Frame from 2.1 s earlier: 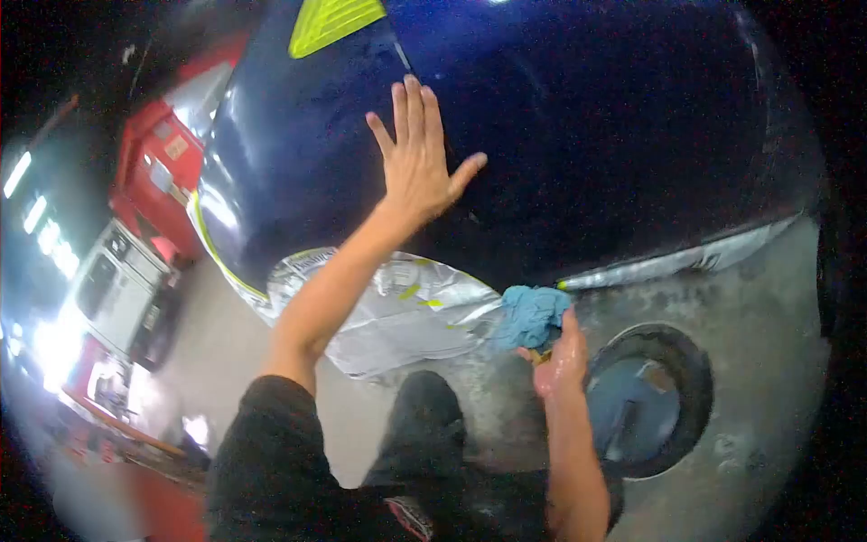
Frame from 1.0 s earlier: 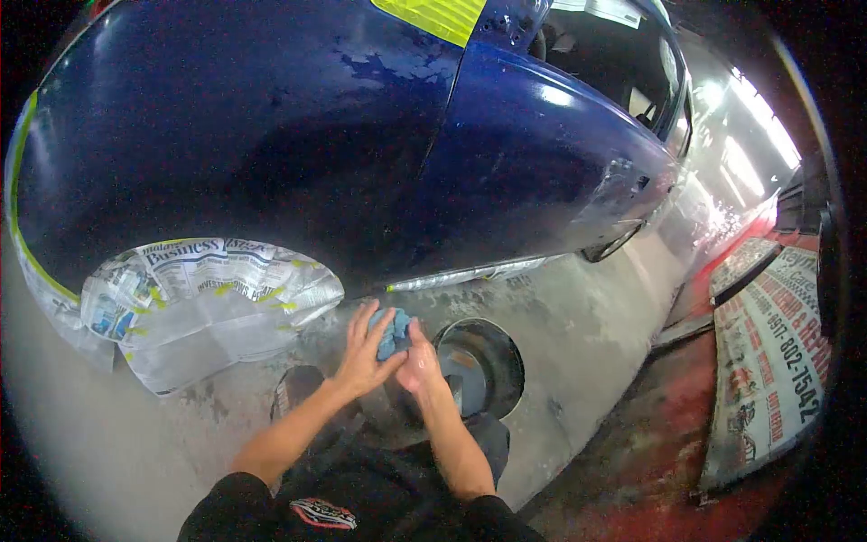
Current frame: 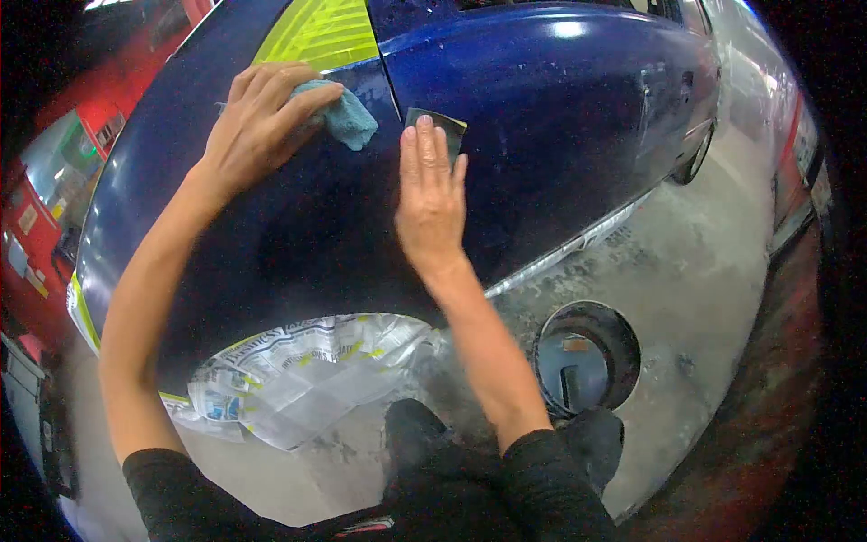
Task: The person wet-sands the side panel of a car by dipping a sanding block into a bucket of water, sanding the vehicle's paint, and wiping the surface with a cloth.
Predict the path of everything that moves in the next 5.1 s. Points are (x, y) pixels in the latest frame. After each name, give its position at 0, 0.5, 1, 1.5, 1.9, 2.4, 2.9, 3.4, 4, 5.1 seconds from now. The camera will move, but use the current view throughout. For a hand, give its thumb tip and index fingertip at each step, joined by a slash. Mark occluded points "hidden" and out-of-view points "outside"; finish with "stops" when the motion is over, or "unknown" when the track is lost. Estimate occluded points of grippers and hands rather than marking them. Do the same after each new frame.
sanding block wrapped in dark, yellow-backed sandpaper: (436, 135) (509, 96) (453, 117) (451, 187) (461, 144) (443, 149) (502, 139) (451, 163) (489, 121) (462, 235)
right hand: (406, 176)/(409, 131) (478, 126)/(487, 85) (439, 159)/(437, 115) (417, 225)/(430, 186) (416, 183)/(442, 138) (378, 197)/(417, 141) (466, 162)/(474, 111) (418, 191)/(419, 139) (435, 144)/(466, 108) (418, 270)/(433, 232)

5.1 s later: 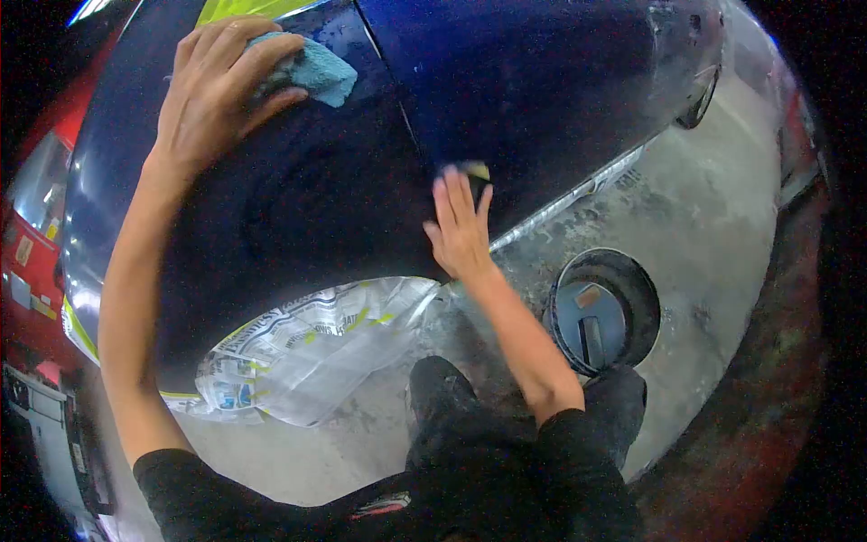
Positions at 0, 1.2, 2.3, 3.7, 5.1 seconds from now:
light blue cloth: (312, 70) (313, 76) (312, 71) (309, 69) (437, 57)
sanding block wrapped in dark, yellow-backed sandpaper: (469, 183) (468, 193) (465, 160) (587, 253) hidden
left hand: (279, 85)/(296, 36) (277, 82)/(293, 36) (280, 87)/(298, 35) (268, 89)/(281, 38) (418, 42)/(454, 26)
right hand: (422, 226)/(435, 182) (431, 233)/(441, 199) (447, 198)/(437, 162) (593, 248)/(595, 243) (565, 327)/(565, 324)

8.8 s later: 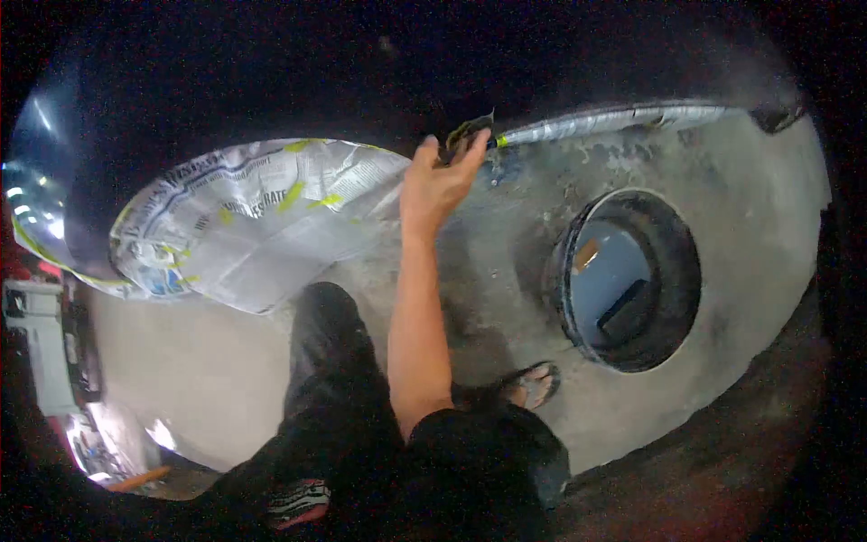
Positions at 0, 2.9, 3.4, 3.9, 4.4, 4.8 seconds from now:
light blue cloth: hidden hidden (441, 135) (597, 309) (593, 303) (602, 254)
sanding block wrapped in dark, yellow-backed sandpaper: hidden (508, 189) (503, 249) (505, 214) (506, 172) (505, 136)

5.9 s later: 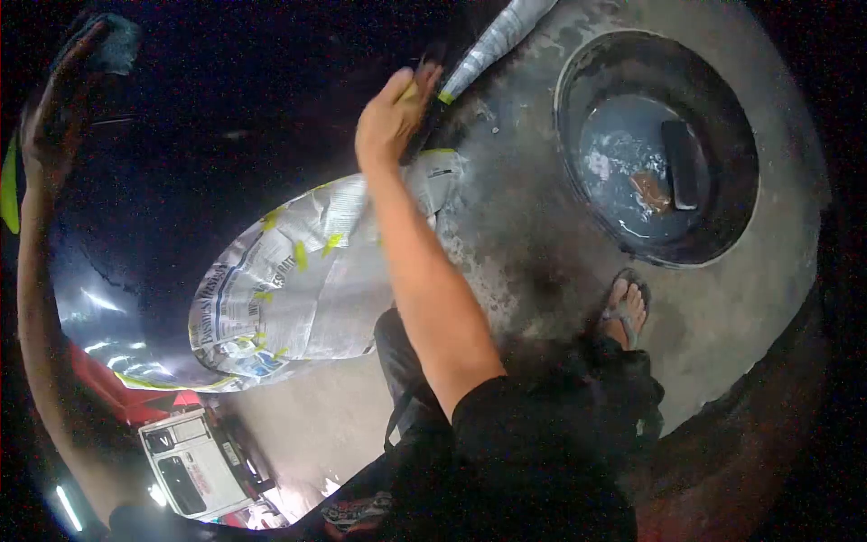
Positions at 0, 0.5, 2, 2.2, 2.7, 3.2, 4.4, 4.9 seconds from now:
sanding block wrapped in dark, yellow-backed sandpaper: (424, 75) (411, 97) (395, 51) (402, 30) (356, 45) (327, 31) (350, 106) (344, 119)
left hand: (81, 84)/(87, 44) (77, 71)/(95, 27) unknown
right hand: (389, 74)/(429, 70) (391, 93)/(424, 77) (381, 67)/(413, 37) (395, 50)/(435, 9) (338, 74)/(367, 19) (307, 57)/outside (320, 115)/(364, 68) (307, 161)/(330, 102)

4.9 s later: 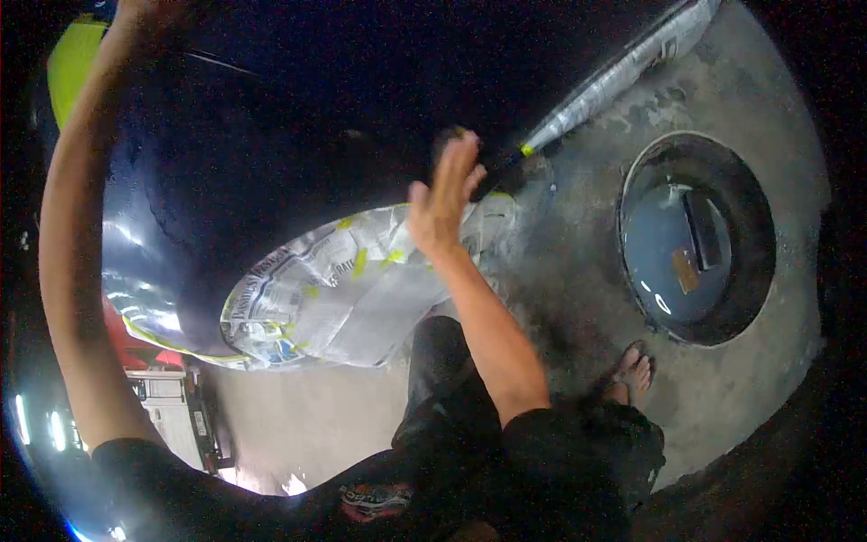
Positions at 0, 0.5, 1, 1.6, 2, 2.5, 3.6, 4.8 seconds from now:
sanding block wrapped in dark, yellow-backed sandpaper: (451, 152) (300, 98) (506, 97) (475, 151) (512, 118) (591, 50) (559, 86) (564, 73)
right hand: (404, 178)/(445, 132) (313, 172)/(330, 92) (462, 121)/(512, 98) (441, 164)/(489, 140) (491, 116)/(530, 107) (557, 51)/(581, 54) (542, 86)/(574, 86) (549, 64)/(574, 63)

